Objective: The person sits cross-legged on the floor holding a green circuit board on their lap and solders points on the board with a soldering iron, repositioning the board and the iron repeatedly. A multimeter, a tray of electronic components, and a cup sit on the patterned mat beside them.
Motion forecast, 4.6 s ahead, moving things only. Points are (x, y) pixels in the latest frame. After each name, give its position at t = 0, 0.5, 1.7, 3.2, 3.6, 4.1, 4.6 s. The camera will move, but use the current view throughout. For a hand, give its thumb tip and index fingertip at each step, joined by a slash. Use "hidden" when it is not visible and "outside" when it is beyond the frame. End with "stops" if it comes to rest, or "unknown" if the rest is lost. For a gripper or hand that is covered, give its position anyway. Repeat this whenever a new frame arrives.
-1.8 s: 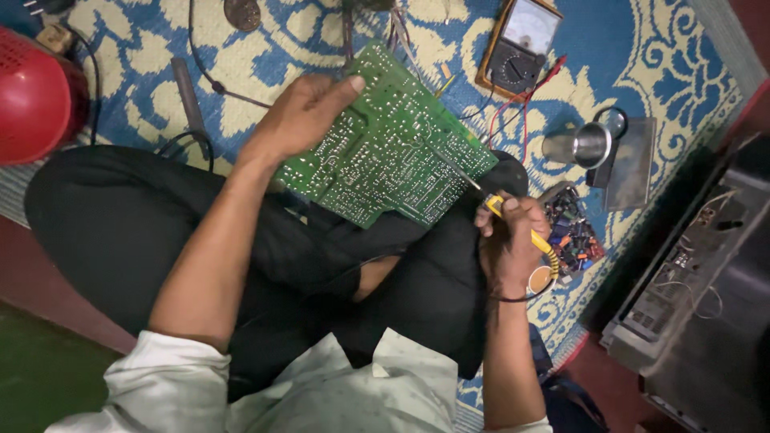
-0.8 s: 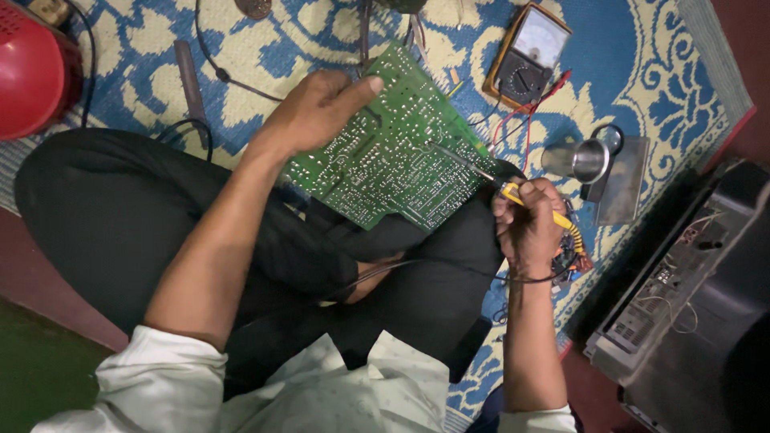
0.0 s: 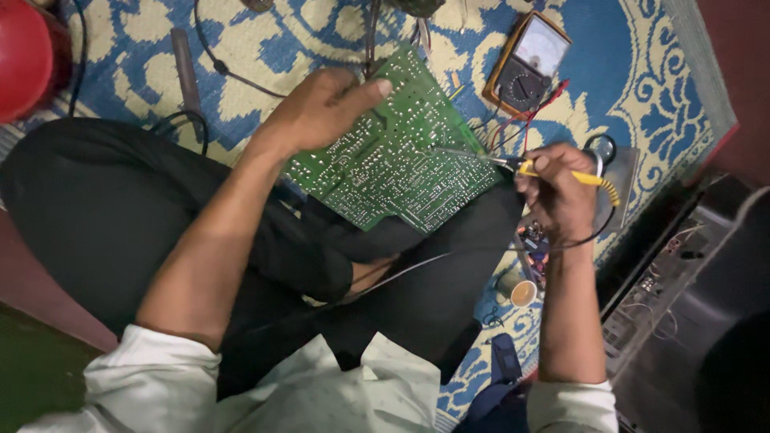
yellow soldering iron: (529, 168) (537, 142) (519, 211) (461, 251) (461, 251) (452, 254) (444, 261)
left hand: (383, 90)/(347, 114) (387, 83)/(344, 109) (381, 88)/(340, 115) (374, 92)/(338, 120) (373, 93)/(333, 123) (373, 95)/(333, 121) (362, 100)/(341, 125)
right hand: (543, 160)/(535, 159) (552, 133)/(545, 133) (535, 209)/(531, 216) (459, 247)/(467, 247) (459, 248)/(469, 247) (449, 248)/(459, 252) (439, 252)/(450, 260)

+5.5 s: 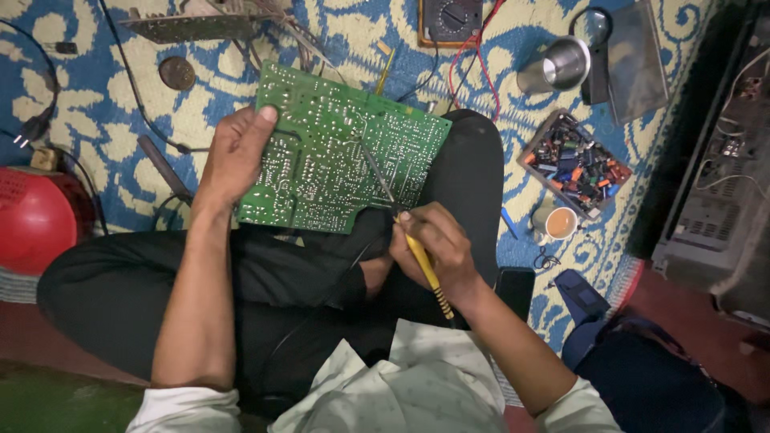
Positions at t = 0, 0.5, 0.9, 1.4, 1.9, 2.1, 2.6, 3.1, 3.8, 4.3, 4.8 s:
yellow soldering iron: (404, 226) (400, 230) (410, 225) (420, 215) (418, 216) (420, 215) (422, 214) (424, 217) (423, 217) (472, 202) (451, 205)
right hand: (395, 229)/(405, 222) (390, 234)/(400, 229) (404, 234)/(407, 220) (415, 225)/(416, 215) (414, 227)/(413, 214) (414, 225)/(415, 215) (414, 229)/(417, 216) (417, 229)/(422, 218) (414, 228)/(417, 218) (494, 196)/(476, 190) (460, 199)/(461, 198)

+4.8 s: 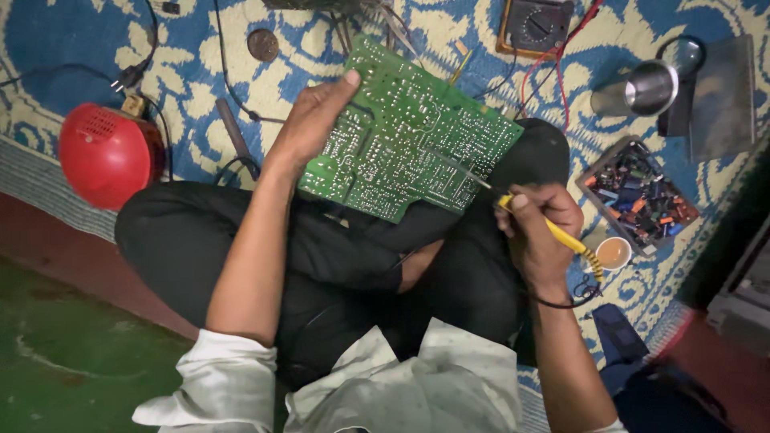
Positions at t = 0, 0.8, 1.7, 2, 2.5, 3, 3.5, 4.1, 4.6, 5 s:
yellow soldering iron: (510, 203) (501, 171) (481, 182) (483, 179) (503, 148) stops
left hand: (352, 78)/(370, 102) (338, 57)/(362, 73) (343, 60)/(369, 85) (344, 59)/(370, 80) (343, 59)/(369, 77) (343, 61)/(369, 81) (344, 60)/(370, 78) (343, 61)/(368, 83) stops
right hand: (522, 198)/(523, 198) (513, 170)/(510, 165) (475, 179)/(480, 170) (478, 175)/(483, 168) (518, 141)/(508, 139) stops

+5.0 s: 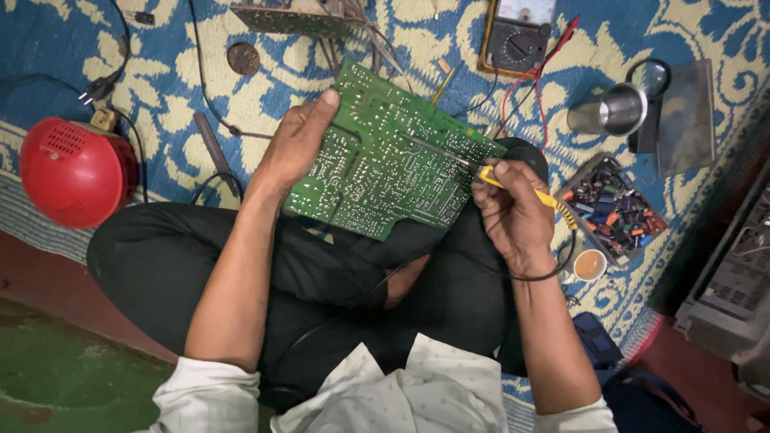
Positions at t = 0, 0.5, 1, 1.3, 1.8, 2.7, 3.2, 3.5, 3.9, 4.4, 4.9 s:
yellow soldering iron: (491, 176) (487, 189) (477, 201) (460, 220) (467, 214) (482, 237) (462, 240) (457, 240) (458, 238) (504, 209) (538, 131)
right hand: (504, 168)/(492, 164) (495, 185)/(489, 176) (475, 204)/(478, 192) (454, 217)/(459, 207) (462, 211)/(466, 200) (481, 236)/(488, 228) (453, 236)/(461, 232) (449, 238)/(455, 231) (452, 232)/(459, 228) (487, 206)/(488, 199) (516, 135)/(511, 130)

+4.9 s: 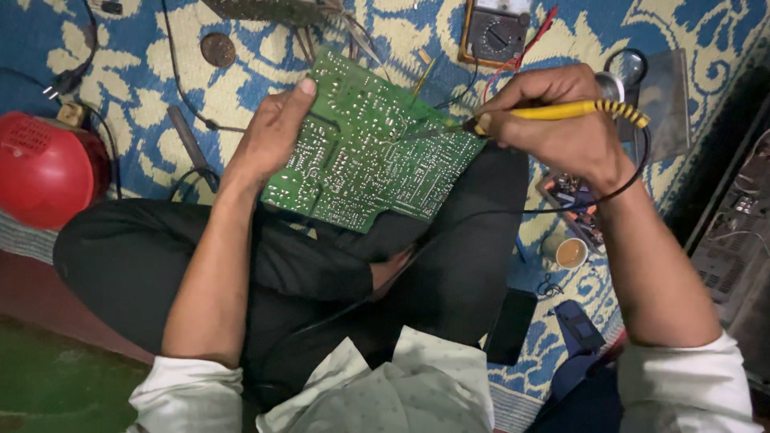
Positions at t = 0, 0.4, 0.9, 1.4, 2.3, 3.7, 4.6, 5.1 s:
green circuit board: (366, 141) (368, 139) (369, 140) (372, 142) (372, 143) (376, 151) (385, 152) (388, 151)
yellow soldering iron: (511, 117) (512, 122) (501, 186) (461, 227) (456, 229) (447, 231) (477, 231) (471, 229)
left hand: (309, 84)/(332, 106) (312, 81)/(332, 94) (312, 81)/(330, 94) (316, 86)/(337, 96) (315, 85)/(335, 94) (316, 96)/(337, 109) (322, 91)/(337, 116) (326, 89)/(340, 115)
right hand: (489, 122)/(485, 117) (492, 127)/(490, 121) (496, 174)/(504, 181) (448, 223)/(458, 217) (445, 225)/(454, 220) (438, 236)/(443, 229) (467, 236)/(478, 225) (459, 235)/(470, 226)

